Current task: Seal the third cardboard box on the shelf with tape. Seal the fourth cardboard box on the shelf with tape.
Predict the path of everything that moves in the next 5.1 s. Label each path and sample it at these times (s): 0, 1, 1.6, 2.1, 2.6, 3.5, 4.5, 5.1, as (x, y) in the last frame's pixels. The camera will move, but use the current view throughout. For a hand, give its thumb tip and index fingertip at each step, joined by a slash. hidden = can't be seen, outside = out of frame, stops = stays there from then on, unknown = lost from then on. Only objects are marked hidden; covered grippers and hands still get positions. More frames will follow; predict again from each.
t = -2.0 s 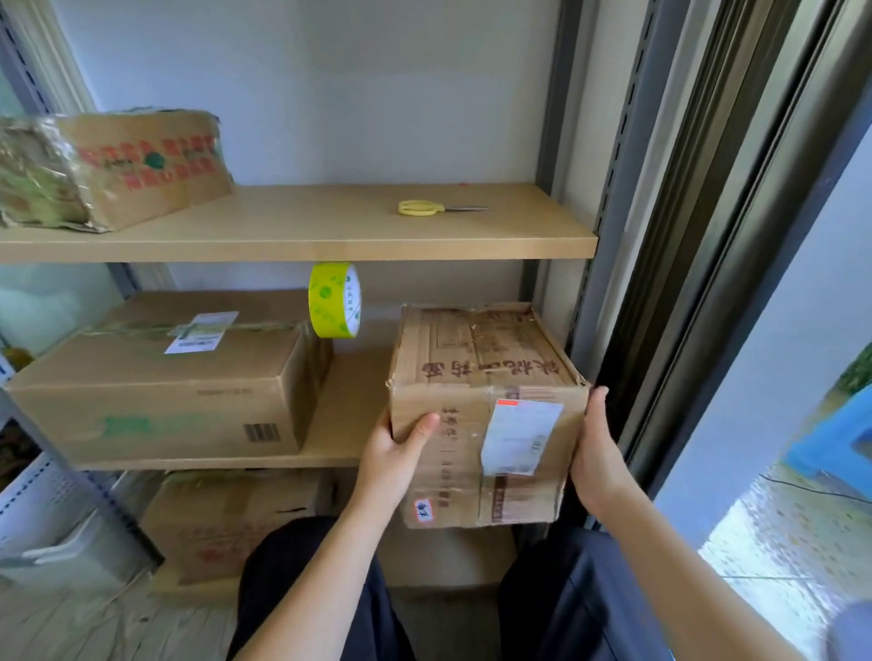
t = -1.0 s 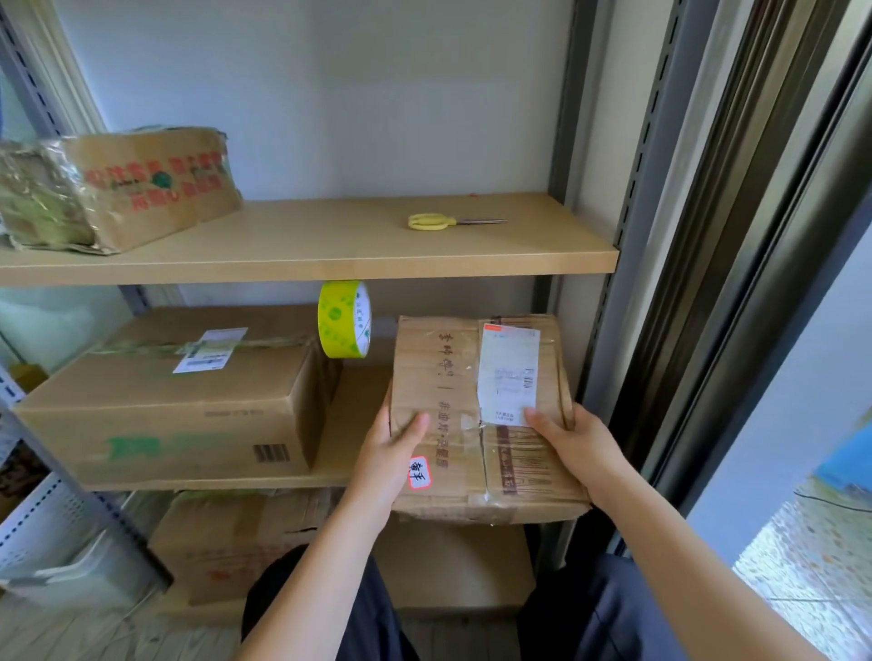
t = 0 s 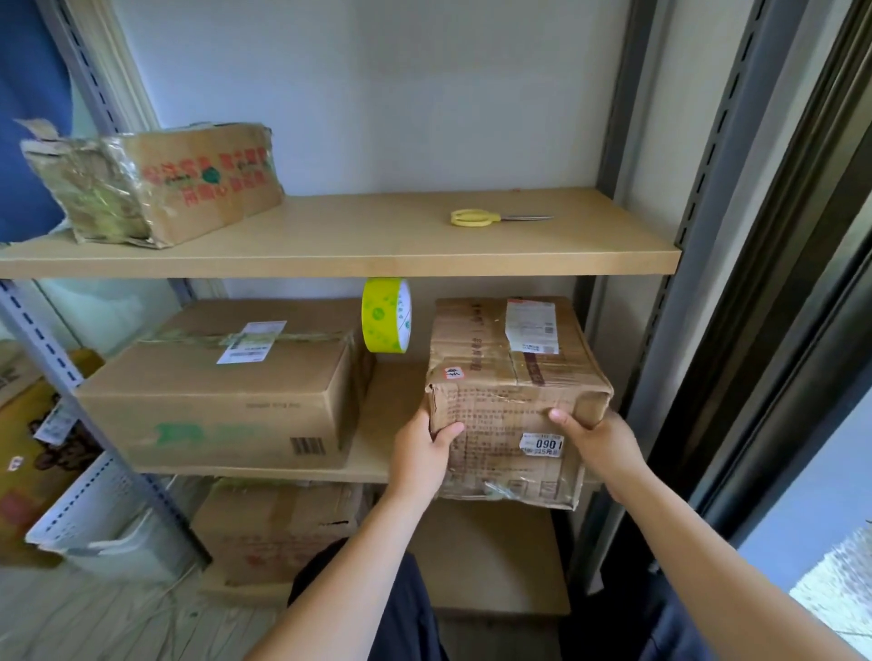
brown cardboard box with 0901 sticker: (512, 402) (484, 372) stops
cardboard box with red print and loose flaps: (272, 529) (272, 529) (270, 522) (273, 522) (363, 565) (392, 570) (390, 583) (385, 565)
left hand: (457, 423)/(447, 402) (362, 465)/(362, 492) (229, 528)/(216, 537) (227, 516)/(212, 520) (310, 571)/(303, 582) (306, 621)/(313, 616) (343, 633)/(323, 633) (369, 609)/(362, 629)
right hand: (548, 410)/(558, 406) (490, 456)/(498, 481) (312, 520)/(346, 494) (328, 498)/(366, 503) (431, 550)/(463, 565) (467, 621)/(483, 632) (457, 594)/(478, 565) (506, 552)/(510, 562)

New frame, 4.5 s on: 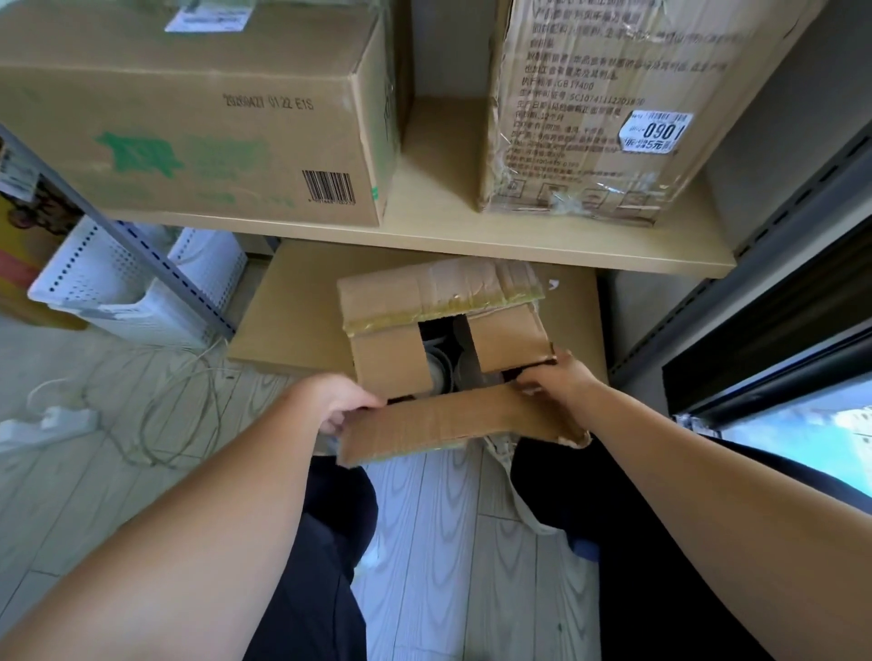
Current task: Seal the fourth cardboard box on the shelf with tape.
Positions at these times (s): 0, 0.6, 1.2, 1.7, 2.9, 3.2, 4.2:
cardboard box with red print and loose flaps: (450, 361) (447, 340) (462, 330) (462, 330) (462, 330) (462, 330) (444, 312)
yellow-green tape roll: outside outside outside outside (613, 364) (549, 427) (540, 365)
left hand: (386, 405)/(362, 403) (412, 386)/(406, 403) (308, 299)/(322, 320) outside (636, 346)/(654, 356) (557, 410)/(532, 412) (496, 329)/(499, 301)
right hand: (513, 379)/(533, 354) (572, 344)/(574, 353) (601, 256)/(581, 294) outside (621, 211)/(612, 218) (578, 354)/(568, 357) (523, 294)/(513, 296)

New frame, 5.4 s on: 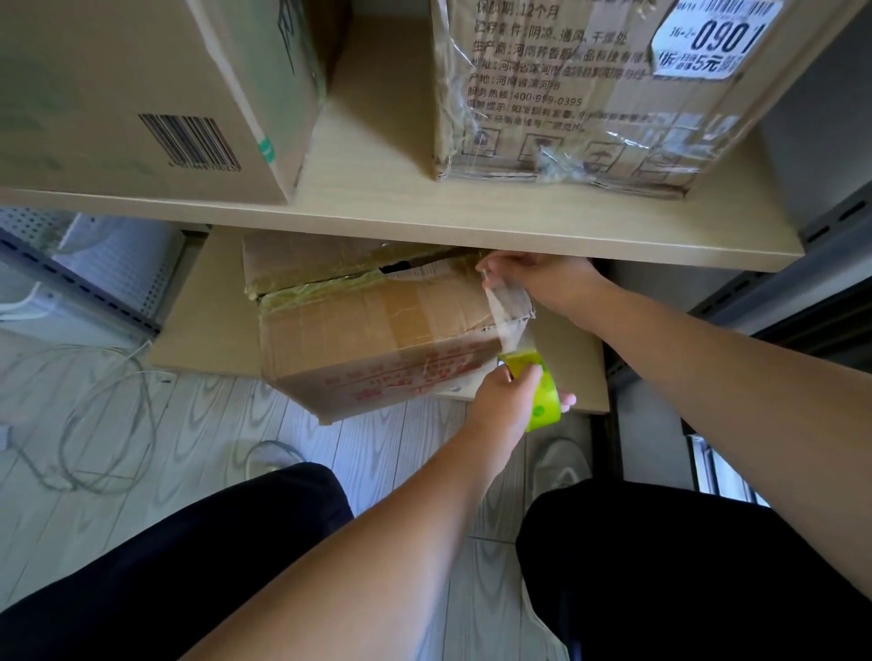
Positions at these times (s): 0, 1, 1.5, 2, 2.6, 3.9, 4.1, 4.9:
yellow-green tape roll: (533, 390) (510, 390) (514, 385) (515, 378) (549, 431) (549, 431) (549, 431) (519, 388)
left hand: (536, 371)/(537, 373) (515, 378)/(523, 381) (515, 357)/(507, 361) (522, 352)/(525, 371) (533, 248)/(530, 198) unknown
right hand: (495, 268)/(483, 275) (483, 341)/(465, 280) (486, 345)/(464, 275) (487, 334)/(466, 277) (599, 292)/(595, 255) unknown

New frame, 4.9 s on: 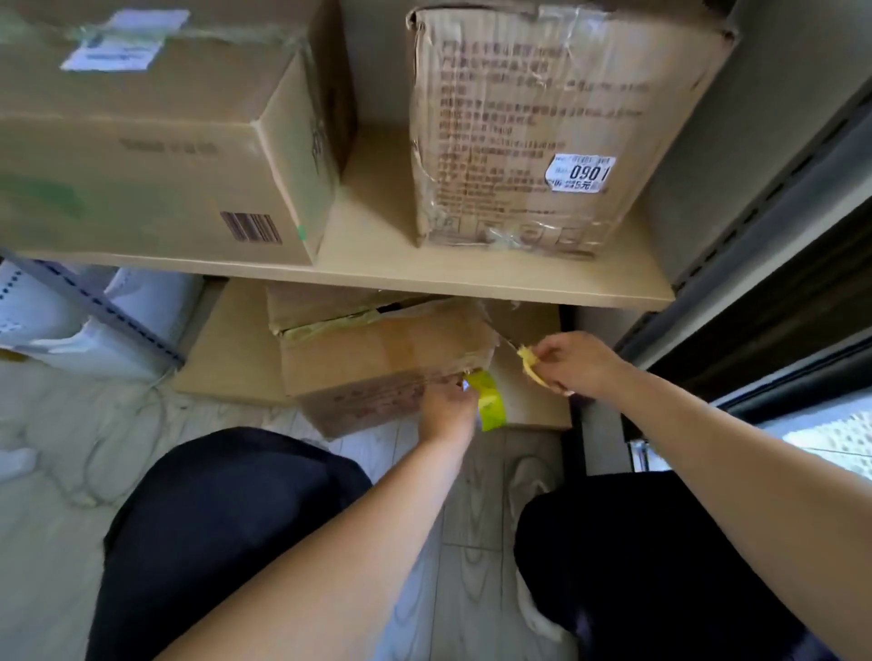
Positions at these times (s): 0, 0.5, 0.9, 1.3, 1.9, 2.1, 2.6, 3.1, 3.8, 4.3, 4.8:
yellow-green tape roll: (485, 399) (492, 398) (496, 420) (487, 416) (489, 415) (489, 415) (488, 415) (480, 444) (475, 453) (472, 457) (485, 415)
yellow-handled scissors: (525, 356) (459, 331) (470, 323) (549, 372) (522, 369) (522, 368) (521, 375) (531, 375) (511, 374) (514, 369) (538, 357)
left hand: (472, 393)/(473, 399) (495, 370)/(465, 372) (500, 385)/(494, 383) (498, 391)/(489, 384) (499, 385)/(490, 384) (499, 386)/(491, 383) (496, 385)/(490, 382) (490, 413)/(484, 408) (482, 424)/(479, 419) (480, 429)/(479, 421) (482, 377)/(483, 371)
right hand: (534, 367)/(530, 365) (469, 338)/(467, 329) (480, 330)/(479, 328) (549, 401)/(565, 377) (520, 390)/(528, 377) (520, 391)/(529, 381) (520, 394)/(529, 387) (529, 404)/(542, 387) (506, 388)/(533, 385) (500, 383)/(542, 385) (518, 371)/(569, 389)

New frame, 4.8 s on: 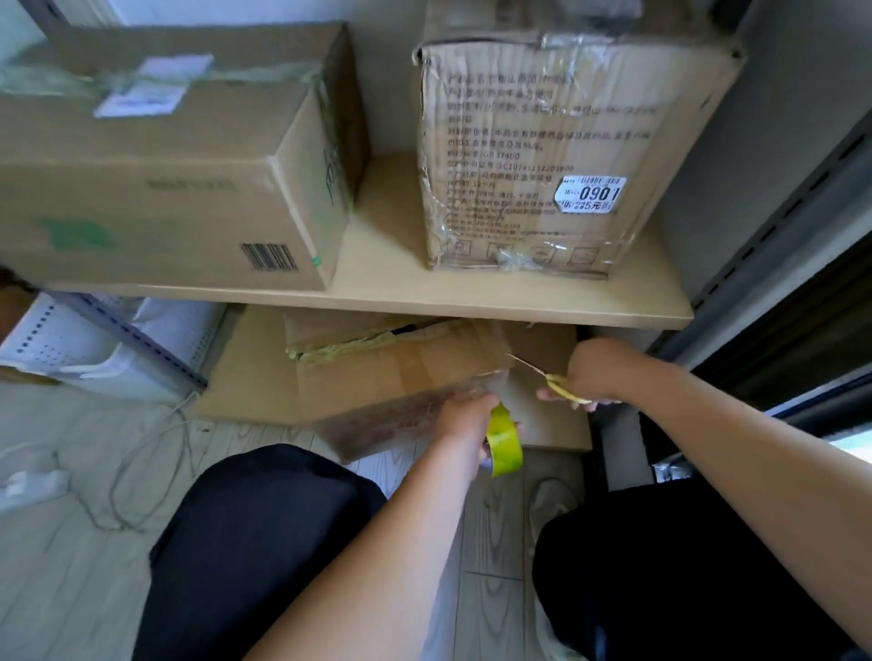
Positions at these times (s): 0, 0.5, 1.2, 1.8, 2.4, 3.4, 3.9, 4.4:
cardboard box with red print and loose flaps: (395, 379) (395, 379) (395, 379) (395, 379) (395, 379) (395, 379) (387, 374) (410, 390)
yellow-green tape roll: (501, 440) (471, 412) (436, 192) (395, 300) outside (324, 7) stops
yellow-handled scissors: (553, 382) (503, 421) outside outside outside outside hidden hidden
left hand: (497, 402)/(498, 397) (501, 387)/(474, 378) (414, 12)/(439, 12) (370, 257)/(385, 204) outside (237, 303)/(261, 300) (316, 372)/(311, 385) (390, 449)/(392, 463)
right hand: (532, 397)/(585, 414) (511, 447)/(550, 469) outside (337, 172)/(346, 183) outside (404, 315)/(414, 324) (485, 363)/(492, 366) (496, 349)/(510, 351)

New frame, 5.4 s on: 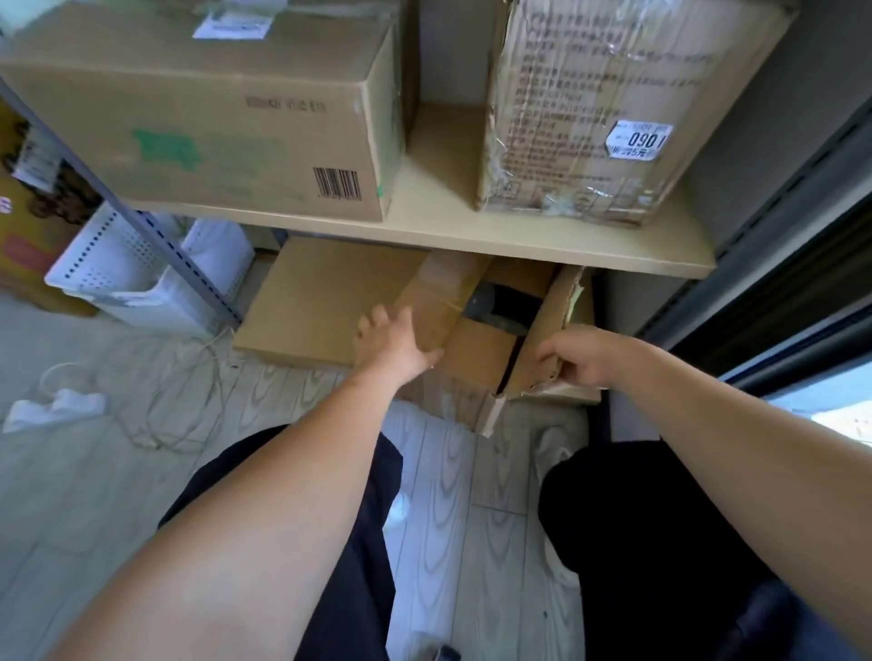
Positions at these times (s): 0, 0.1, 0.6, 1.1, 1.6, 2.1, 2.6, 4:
cardboard box with red print and loose flaps: (480, 341) (494, 336) (507, 343) (507, 333) (501, 361) (504, 349) (505, 343) (494, 385)
left hand: (439, 351)/(405, 307) (450, 364)/(399, 317) (455, 379)/(434, 347) (464, 345)/(420, 331) (475, 403)/(431, 410) (501, 369)/(414, 337) (494, 342)/(443, 309) (485, 393)/(419, 385)
right hand: (535, 363)/(528, 360) (552, 361)/(549, 356) (524, 343)/(549, 306) (520, 355)/(572, 332) (512, 386)/(541, 412) (512, 383)/(560, 327) (497, 373)/(538, 311) (482, 402)/(563, 337)

